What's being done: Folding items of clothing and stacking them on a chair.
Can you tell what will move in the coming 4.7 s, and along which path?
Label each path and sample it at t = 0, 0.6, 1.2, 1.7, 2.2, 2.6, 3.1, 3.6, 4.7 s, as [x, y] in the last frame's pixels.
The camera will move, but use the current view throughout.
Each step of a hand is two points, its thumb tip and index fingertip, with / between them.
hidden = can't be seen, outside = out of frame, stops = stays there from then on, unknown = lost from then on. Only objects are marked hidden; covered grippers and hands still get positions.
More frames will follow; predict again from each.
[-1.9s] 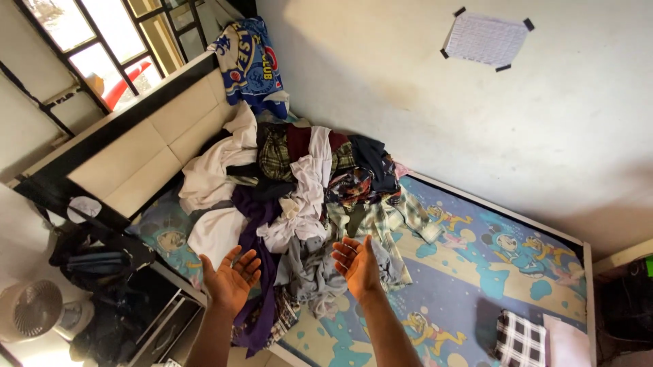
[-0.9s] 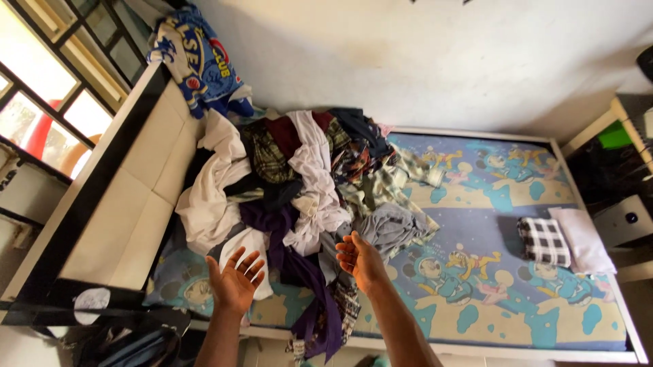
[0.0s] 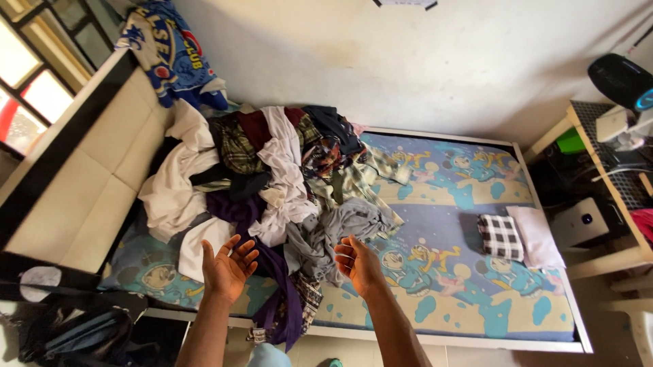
purple drawstring trousers: [268, 258] [268, 258] [268, 258] [268, 258] [268, 258] [268, 235] [251, 214] [239, 215] [306, 184]
left hand: [201, 242]/[239, 236] [206, 197]/[240, 202] [201, 164]/[232, 173] [203, 166]/[230, 173] [193, 186]/[220, 191] [191, 190]/[216, 196] [202, 198]/[219, 207] [217, 197]/[212, 208] [263, 178]/[275, 171]
right hand: [355, 237]/[344, 242] [341, 217]/[331, 222] [330, 199]/[323, 204] [316, 187]/[310, 193] [281, 191]/[278, 199] [261, 201]/[263, 204] [237, 194]/[241, 202] [227, 198]/[230, 205] [339, 192]/[329, 181]

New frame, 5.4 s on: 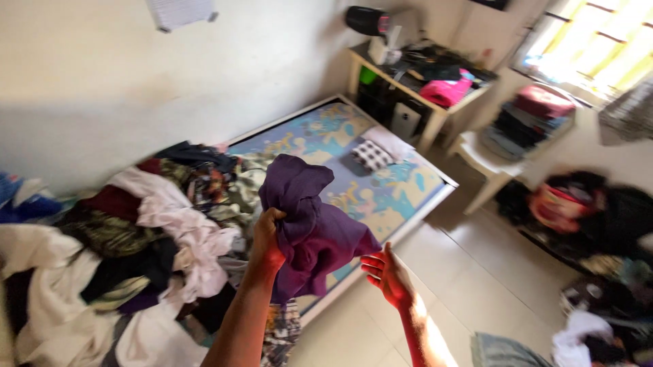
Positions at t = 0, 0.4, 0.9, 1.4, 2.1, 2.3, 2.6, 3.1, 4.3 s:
purple drawstring trousers: [308, 229] [388, 274] [406, 289] [374, 276] [406, 296] [414, 311] [441, 327] [477, 334] [436, 315]
left hand: [296, 222]/[288, 220] [358, 242]/[368, 242] [353, 274]/[361, 268] [371, 194]/[376, 199] [388, 192]/[391, 197] [392, 199]/[393, 207] [401, 253]/[406, 238] [509, 312]/[483, 301] [451, 260]/[467, 255]
right hand: [386, 246]/[367, 254] [443, 284]/[416, 282] [444, 261]/[444, 247] [412, 279]/[419, 261] [498, 350]/[501, 347] [528, 359]/[525, 356] outside [553, 337]/[540, 343] [508, 345]/[520, 347]

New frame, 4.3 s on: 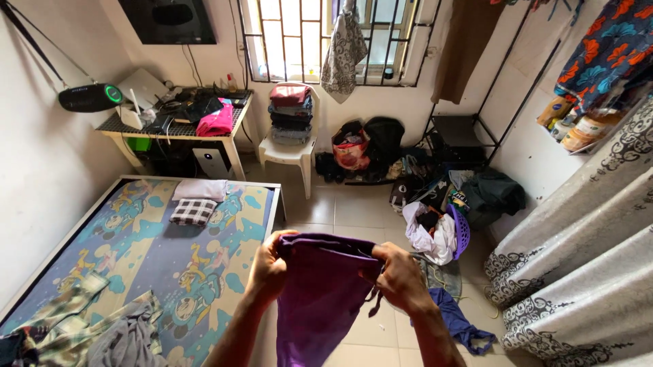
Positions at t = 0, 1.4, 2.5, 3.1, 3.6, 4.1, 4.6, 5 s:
purple drawstring trousers: [321, 294] [309, 320] [316, 318] [307, 301] [321, 321] [338, 322] [342, 311] [336, 311]
left hand: [293, 249]/[299, 236] [279, 279]/[262, 275] [271, 314]/[272, 301] [256, 256]/[264, 257] [290, 289]/[275, 260] [291, 302]/[312, 280] [305, 287]/[300, 276] [297, 286]/[295, 280]
right hand: [362, 271]/[370, 265] [349, 298]/[350, 298] [349, 302]/[350, 286] [350, 264]/[348, 266] [363, 289]/[359, 287] [376, 304]/[373, 297] [389, 280]/[383, 274] [371, 299]/[369, 275]

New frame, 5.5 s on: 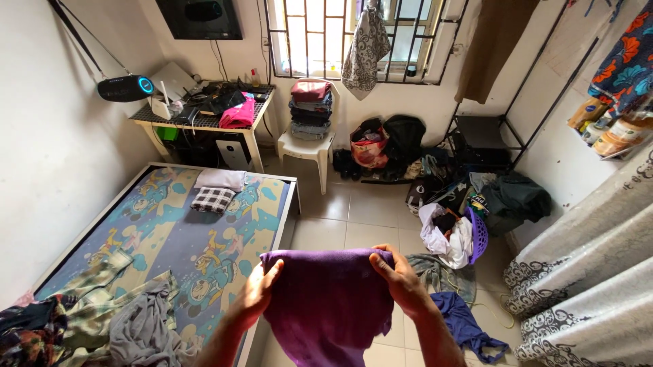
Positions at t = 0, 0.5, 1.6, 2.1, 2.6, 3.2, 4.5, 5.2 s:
purple drawstring trousers: [326, 302] [297, 305] [314, 295] [327, 279] [324, 275] [315, 285] [309, 273] [310, 284]
left hand: [277, 262]/[283, 264] [250, 261]/[261, 267] [276, 291]/[284, 262] [295, 278]/[296, 253] [282, 279]/[286, 252] [272, 233]/[278, 238] [280, 246]/[287, 250] [303, 259]/[303, 256]
right hand: [376, 256]/[368, 256] [342, 289]/[339, 276] [363, 275]/[380, 273] [362, 297]/[379, 247] [369, 282]/[372, 265] [369, 271]/[358, 265] unknown

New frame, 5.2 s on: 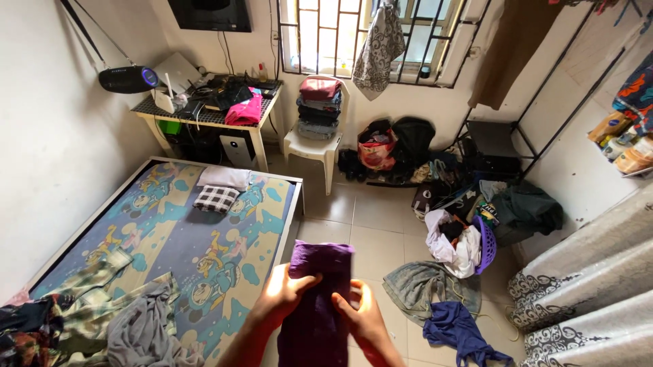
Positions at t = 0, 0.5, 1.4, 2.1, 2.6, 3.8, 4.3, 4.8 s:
purple drawstring trousers: [318, 304] [335, 298] [319, 284] [302, 299] [321, 327] [375, 334] [399, 330] [371, 282]
left hand: [312, 278]/[311, 272] [358, 289]/[348, 266] [294, 254]/[322, 261] [306, 273]/[312, 257] [301, 295]/[304, 271] [368, 322]/[373, 304] [394, 293]/[390, 297] [356, 236]/[357, 243]
right hand: [338, 295]/[345, 281] [386, 289]/[337, 275] [356, 270]/[320, 262] [323, 284]/[316, 282] [343, 323]/[322, 316] [405, 325]/[394, 297] [423, 320]/[402, 311] [413, 289]/[381, 281]

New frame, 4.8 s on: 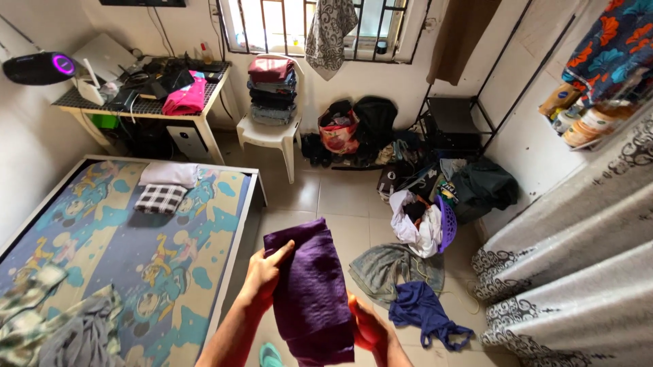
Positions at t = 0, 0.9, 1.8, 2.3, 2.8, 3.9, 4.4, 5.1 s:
purple drawstring trousers: [311, 292] [258, 178] [303, 130] [300, 104] [281, 79] [282, 56] [283, 56] [286, 71]
left hand: [290, 243]/[295, 249] [225, 158]/[228, 157] [271, 121]/[277, 124] [281, 95]/[279, 97] [262, 72]/[260, 74] [268, 57]/[265, 61] [271, 51]/[267, 54] [276, 71]/[270, 71]
right hand: [356, 296]/[326, 287] [306, 182]/[285, 182] [337, 122]/[324, 126] [323, 92]/[316, 102] [297, 71]/[295, 75] [295, 44]/[291, 48] [297, 49]/[296, 56] [296, 61]/[304, 64]

